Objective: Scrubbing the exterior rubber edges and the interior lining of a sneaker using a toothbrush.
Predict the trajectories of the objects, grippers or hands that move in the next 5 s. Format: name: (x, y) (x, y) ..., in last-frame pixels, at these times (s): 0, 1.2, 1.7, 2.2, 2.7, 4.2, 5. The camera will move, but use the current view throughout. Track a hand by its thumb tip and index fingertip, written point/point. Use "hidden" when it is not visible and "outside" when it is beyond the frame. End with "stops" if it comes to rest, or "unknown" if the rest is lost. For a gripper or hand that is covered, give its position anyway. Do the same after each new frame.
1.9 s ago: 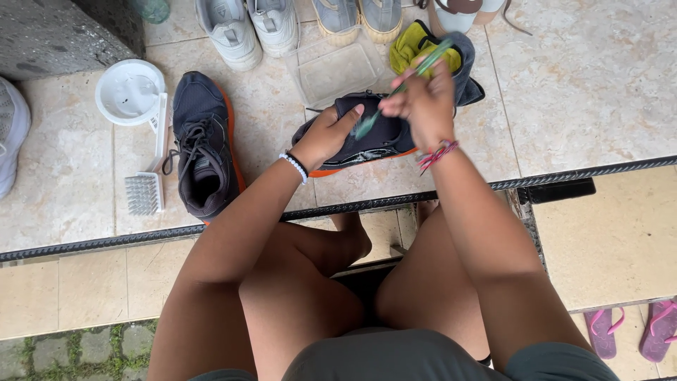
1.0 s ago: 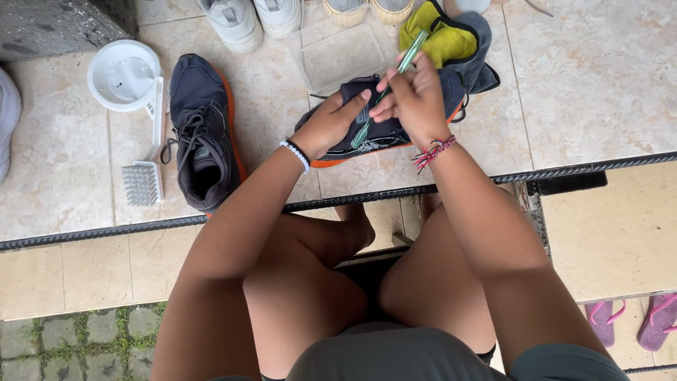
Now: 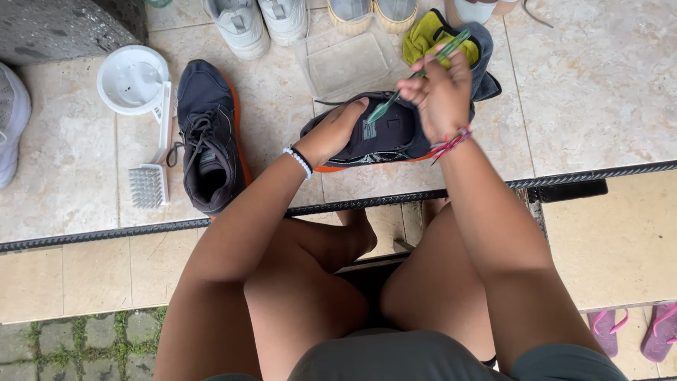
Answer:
green toothbrush: (418, 75) (423, 81) (427, 80) (402, 68) (402, 70) (429, 59) (411, 79)
left hand: (365, 95)/(382, 108) (366, 107)/(377, 87) (382, 133)/(378, 87) (389, 142)/(392, 120) (392, 123)/(394, 119) (393, 89)/(397, 91) (348, 62)/(349, 73)
right hand: (431, 58)/(429, 55) (434, 66)/(434, 58) (434, 61)/(434, 58) (418, 56)/(398, 59) (411, 62)/(397, 66) (438, 56)/(437, 43) (428, 64)/(432, 64)

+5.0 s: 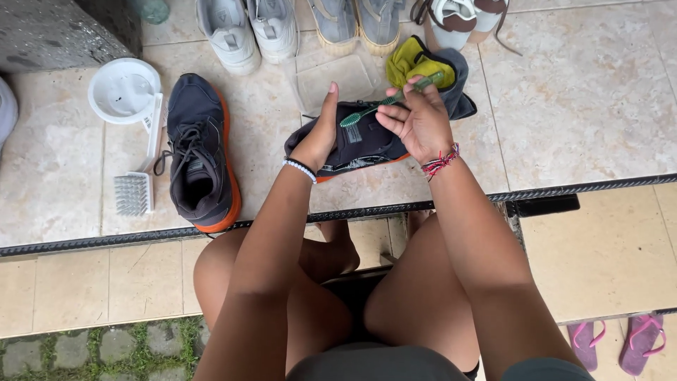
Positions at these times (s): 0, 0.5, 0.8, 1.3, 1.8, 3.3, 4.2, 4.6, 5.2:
green toothbrush: (391, 99) (398, 94) (377, 108) (421, 77) (376, 107) (382, 108) (371, 97) (367, 101) (378, 93)
left hand: (332, 83)/(334, 92) (344, 87)/(350, 91) (352, 95)/(366, 100) (358, 94)/(371, 102) (360, 88)/(354, 92) (348, 95)/(359, 94) (365, 142)/(376, 127) (366, 141)/(375, 142) (367, 135)/(378, 139)
right hand: (407, 86)/(410, 87) (407, 82)/(415, 67) (379, 106)/(386, 86) (434, 63)/(436, 60) (384, 90)/(383, 82) (387, 93)/(390, 91) (376, 89)/(370, 92) (371, 92)/(364, 98) (376, 95)/(370, 90)

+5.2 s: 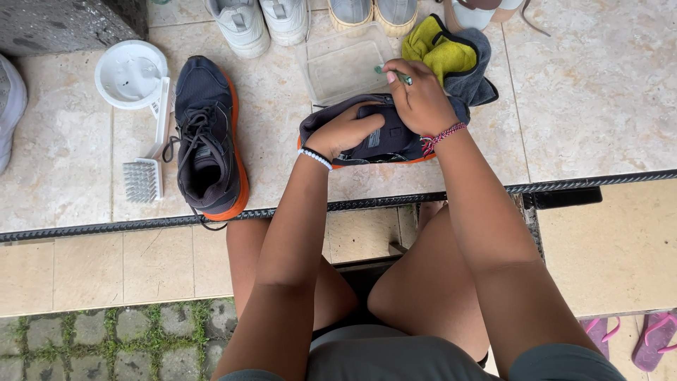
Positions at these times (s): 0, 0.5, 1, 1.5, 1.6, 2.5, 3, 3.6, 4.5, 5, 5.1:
green toothbrush: (394, 74) (397, 75) (441, 54) (442, 62) (441, 63) (418, 76) (419, 77) (409, 88) (380, 97) (352, 132) (367, 110)
navy sneaker with orange sole: (384, 129) (383, 128) (381, 128) (384, 127) (385, 127) (384, 129) (384, 130) (407, 121) stops
left hand: (380, 120)/(391, 124) (391, 106)/(405, 108) (355, 68)/(397, 94) (390, 115)/(405, 106) (389, 116)/(403, 106) (380, 105)/(395, 104) (355, 155)/(342, 114) (357, 123)/(361, 107) (349, 117)/(350, 122) (353, 125)/(353, 129) (349, 128)/(352, 124)
right hand: (391, 76)/(385, 71) (394, 75)/(386, 65) (471, 43)/(447, 45) (470, 45)/(458, 44) (468, 47)/(458, 44) (445, 66)/(443, 66) (447, 55)/(446, 59) (438, 57)/(438, 64) (382, 86)/(390, 67) (349, 129)/(354, 106) (365, 98)/(372, 79)

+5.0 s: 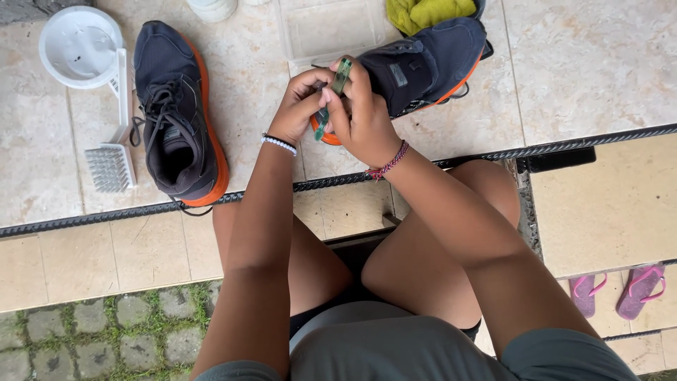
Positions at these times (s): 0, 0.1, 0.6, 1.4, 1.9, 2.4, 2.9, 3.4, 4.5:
green toothbrush: (332, 97) (347, 69) (337, 97) (346, 74) (327, 82) (348, 60) (354, 68) (353, 64) (319, 104)
left hand: (333, 90)/(335, 95) (330, 94)/(333, 89) (337, 96)/(329, 104) (332, 91)/(336, 66) (329, 81)/(319, 99) (325, 83)/(336, 70) (326, 84)/(336, 70) (325, 84)/(335, 70) (321, 86)/(330, 75)
right hand: (328, 93)/(332, 66) (344, 55)/(350, 32) (332, 89)/(336, 77) (338, 62)/(350, 35) (319, 72)/(324, 58) (344, 43)/(359, 31) (351, 61)/(357, 56) (358, 45)/(369, 40) (315, 97)/(320, 96)

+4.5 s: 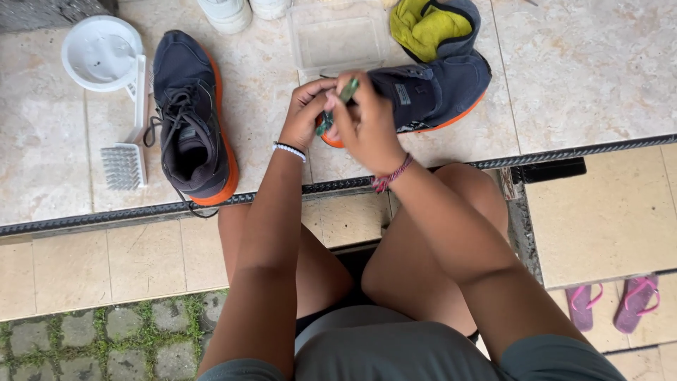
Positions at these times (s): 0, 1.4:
green toothbrush: (336, 105) (376, 82)
right hand: (333, 98)/(338, 98) (372, 68)/(381, 65)

